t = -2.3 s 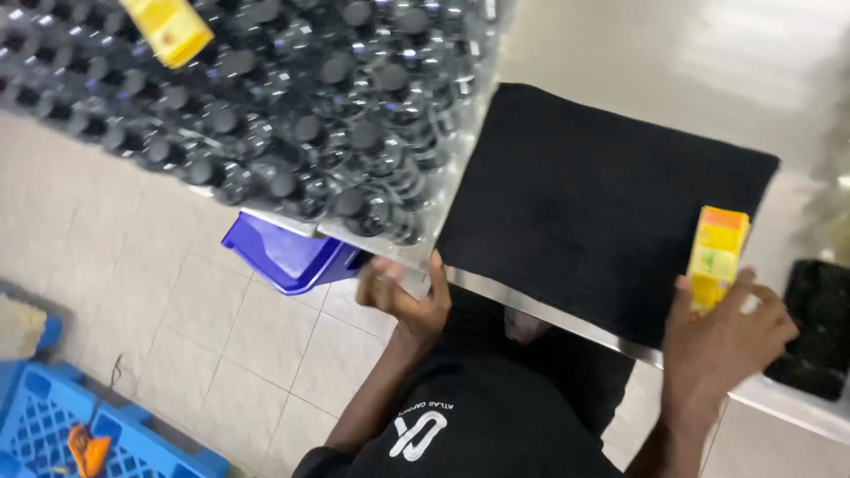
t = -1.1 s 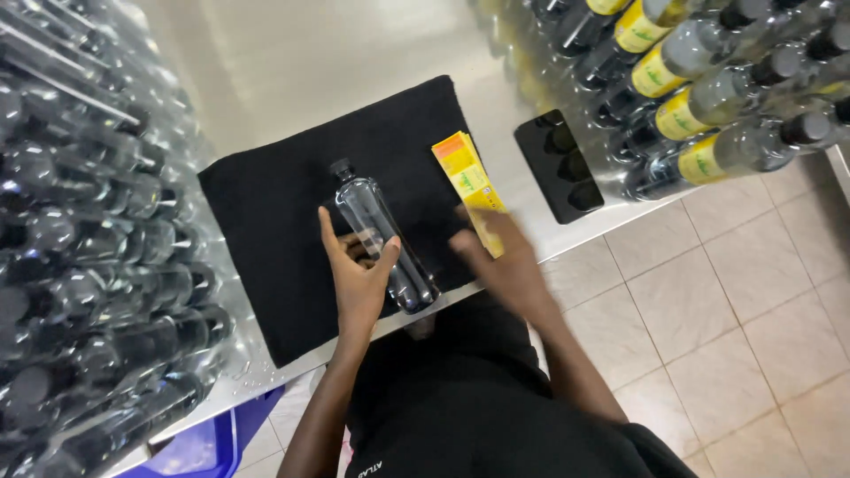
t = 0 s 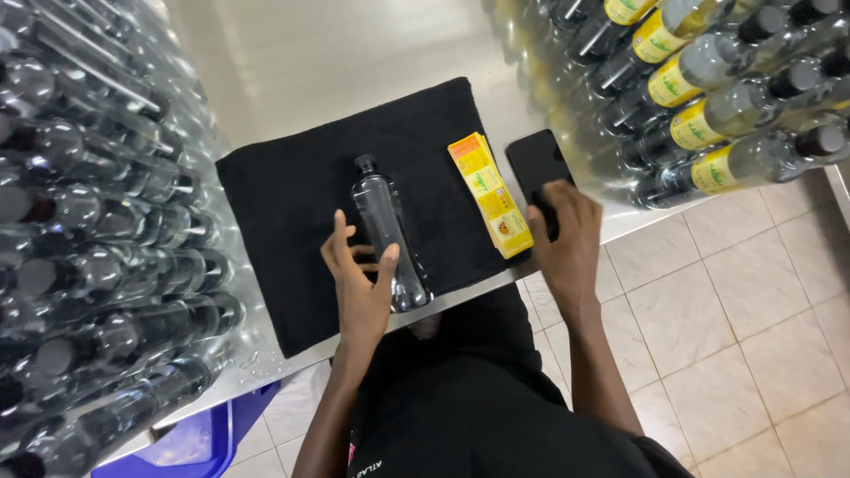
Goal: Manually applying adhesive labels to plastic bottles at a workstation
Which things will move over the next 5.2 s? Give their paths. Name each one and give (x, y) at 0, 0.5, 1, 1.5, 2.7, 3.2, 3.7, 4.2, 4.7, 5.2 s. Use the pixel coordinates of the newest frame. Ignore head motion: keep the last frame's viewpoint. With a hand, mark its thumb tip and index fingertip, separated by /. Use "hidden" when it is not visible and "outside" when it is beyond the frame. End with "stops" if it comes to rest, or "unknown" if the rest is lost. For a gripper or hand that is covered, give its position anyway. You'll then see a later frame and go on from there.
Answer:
yellow adhesive label: hidden (477, 190) (468, 270) (473, 328) (420, 278) (423, 270) (426, 226) (426, 283) (556, 209) (472, 239)
white label backing paper: hidden hidden hidden hidden (477, 276) (433, 331) (411, 306) (409, 295) (299, 279) (298, 233)
left hand: (395, 248)/(336, 214) (382, 335)/(345, 295) (389, 374)/(370, 333) (422, 321)/(416, 301) (362, 264)/(336, 243) (409, 274)/(389, 240) (436, 333)/(411, 268) (384, 281)/(417, 257) (239, 252)/(263, 240) (287, 238)/(313, 208)
right hand: (529, 212)/(544, 190) (486, 231)/(492, 217) (520, 294)/(512, 281) (486, 330)/(494, 311) (532, 260)/(529, 261) (465, 249)/(470, 245) (433, 300)/(434, 292) (439, 294)/(435, 289) (605, 210)/(590, 217) (532, 235)/(527, 225)

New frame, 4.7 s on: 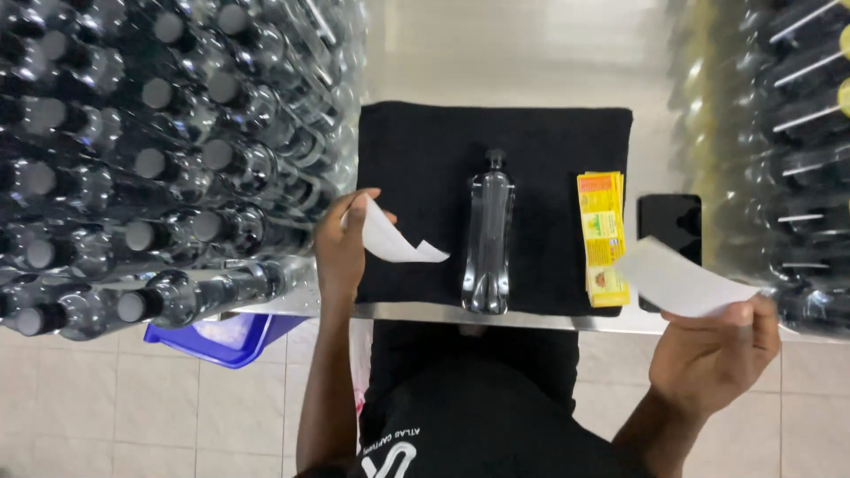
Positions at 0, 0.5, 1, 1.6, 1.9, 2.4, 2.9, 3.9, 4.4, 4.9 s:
clear plastic bottle with black cap: (489, 236) (489, 236) (489, 236) (522, 232) stops
yellow adhesive label: (684, 283) (582, 275) (622, 277) (642, 294) (644, 289) (527, 264) (517, 254) (535, 227) (531, 218) (530, 221)
white label backing paper: (396, 240) (410, 197) (413, 222) stops
left hand: (360, 195)/(380, 192) (399, 199)/(434, 181) (464, 251)/(473, 226) (550, 289)/(528, 221) (548, 285)/(529, 226) (521, 269)/(531, 260) (507, 252)/(506, 239) (509, 222)/(506, 215) (505, 211)/(501, 195) (504, 214)/(500, 195)
right hand: (746, 308)/(721, 307) (653, 299)/(647, 286) (688, 301)/(682, 289) (699, 313)/(697, 306) (713, 320)/(708, 312) (545, 338)/(526, 336) (615, 321)/(598, 277) (551, 222)/(557, 223) (547, 216)/(550, 213) (549, 221)/(556, 214)

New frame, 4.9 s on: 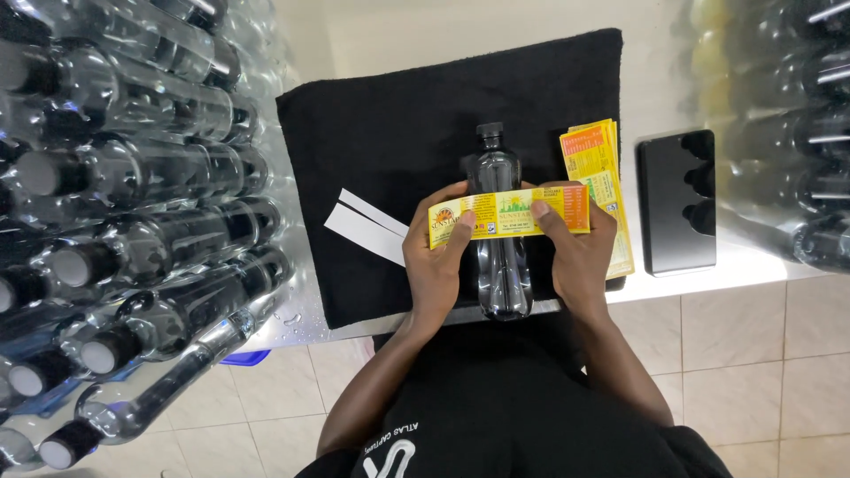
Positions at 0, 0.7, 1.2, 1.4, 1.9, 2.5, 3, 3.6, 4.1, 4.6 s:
clear plastic bottle with black cap: (499, 239) (499, 239) (499, 239) (499, 237) (537, 294) (611, 441) (488, 453) (473, 418) (494, 366) (506, 297)
yellow adhesive label: (509, 214) (508, 213) (506, 210) (503, 208) (525, 269) (583, 380) (510, 415) (512, 377) (519, 330) (514, 296)
left hand: (475, 219)/(467, 191) (477, 218)/(468, 192) (478, 215)/(462, 187) (476, 218)/(456, 181) (509, 296)/(498, 236) outside (431, 477)/(472, 390) (434, 447)/(495, 344) (541, 356)/(523, 278) (543, 304)/(510, 216)
right hand: (532, 206)/(539, 194) (533, 205)/(539, 195) (518, 208)/(529, 210) (511, 212)/(529, 209) (478, 314)/(499, 242) (528, 352)/(559, 307) (472, 371)/(520, 336) (475, 401)/(507, 335) (503, 379)/(508, 273) (495, 335)/(529, 282)

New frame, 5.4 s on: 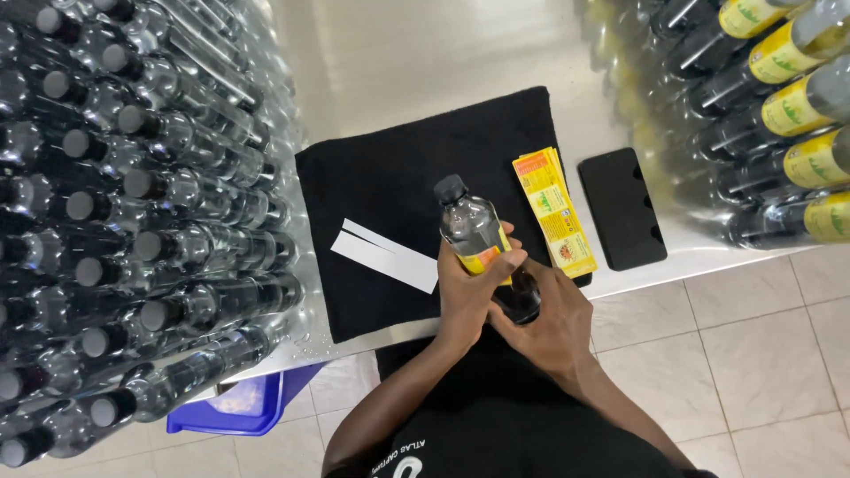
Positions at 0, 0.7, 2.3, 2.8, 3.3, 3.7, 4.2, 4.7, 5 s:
clear plastic bottle with black cap: (485, 250) (477, 254) outside hidden hidden hidden hidden hidden hidden
left hand: (525, 255)/(486, 217) (508, 242)/(482, 224) (409, 299)/(419, 295) (411, 302)/(421, 301) (403, 291)/(399, 279) (403, 389)/(394, 261) (355, 397)/(366, 257) (439, 363)/(402, 285) (282, 279)/(189, 340)
right hand: (484, 298)/(522, 267) (488, 300)/(519, 262) outside unknown

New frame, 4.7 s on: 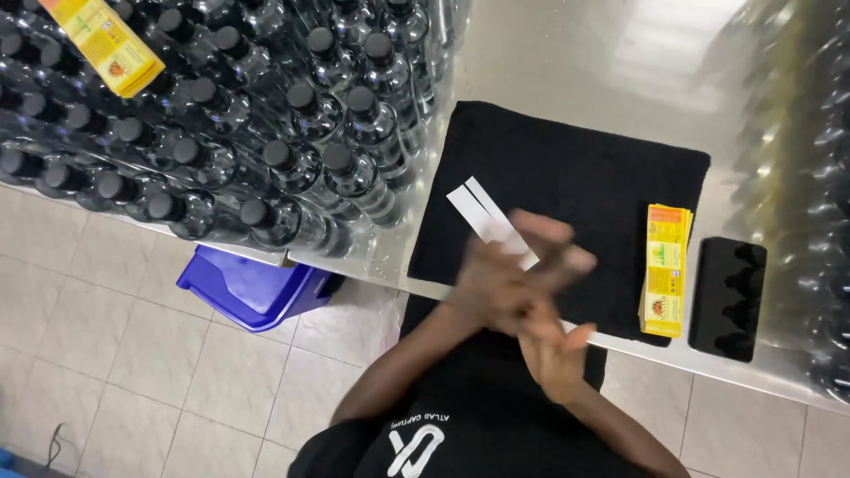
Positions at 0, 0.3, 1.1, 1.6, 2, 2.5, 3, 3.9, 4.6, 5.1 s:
clear plastic bottle with black cap: (361, 186) (361, 186) (336, 249) (389, 251) (573, 241) (574, 221) (582, 216) (577, 219) (583, 214) (583, 214)
stack of yellow labels: (665, 270) (665, 270) (665, 270) (665, 270) (665, 270) (665, 270) (665, 270) (665, 270) (665, 270) (670, 250)
white label backing paper: (491, 223) (491, 223) (435, 220) (418, 229) stops
left hand: (543, 331)/(560, 245) (409, 196)/(325, 201) (385, 249)/(269, 291) (433, 274)/(318, 258) (580, 266)/(527, 188) (560, 233)/(544, 199) (565, 233)/(561, 189) (556, 252)/(559, 215) (555, 247)/(553, 211) (558, 242)/(563, 219)
right hand: (599, 320)/(514, 265) (526, 310)/(508, 291) (443, 245)/(447, 230) (474, 255)/(472, 231) (544, 280)/(587, 231) (563, 238)/(589, 215) (562, 237)/(601, 209) (569, 241)/(594, 212) (622, 253)/(646, 233) (660, 284)/(665, 273)

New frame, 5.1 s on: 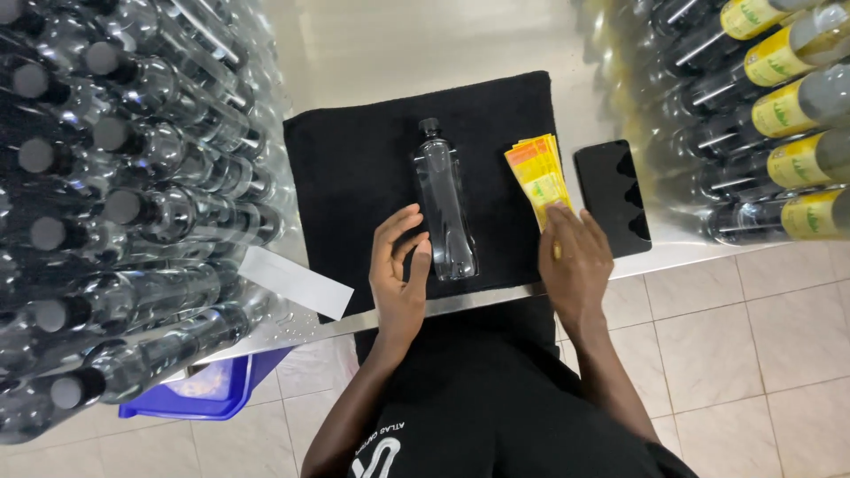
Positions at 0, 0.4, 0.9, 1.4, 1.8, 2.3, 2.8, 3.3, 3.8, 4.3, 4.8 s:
yellow adhesive label: (538, 183) (505, 243) (508, 243) (520, 264) (438, 229) (525, 266) (553, 276) (486, 263) (572, 241) (505, 271) (437, 275)
white label backing paper: hidden hidden hidden hidden (504, 288) (525, 326) (526, 296) (419, 265) (297, 285) stops
left hand: (426, 243)/(421, 217) (461, 244)/(444, 206) (481, 246)/(483, 223) (498, 256)/(496, 245) (400, 218)/(379, 196) (515, 266)/(500, 226) (540, 332)/(544, 267) (377, 253)/(412, 247) (237, 267)/(247, 260) (321, 277)/(337, 272) (403, 264)/(409, 250)
right hand: (547, 223)/(546, 212) (552, 241)/(560, 229) (490, 258)/(505, 228) (522, 252)/(529, 243) (524, 314)/(532, 303) (555, 260)/(554, 252) (529, 297)/(536, 289) (531, 284)/(526, 282) (624, 254)/(621, 264) (548, 299)/(545, 282) (495, 312)/(483, 303)

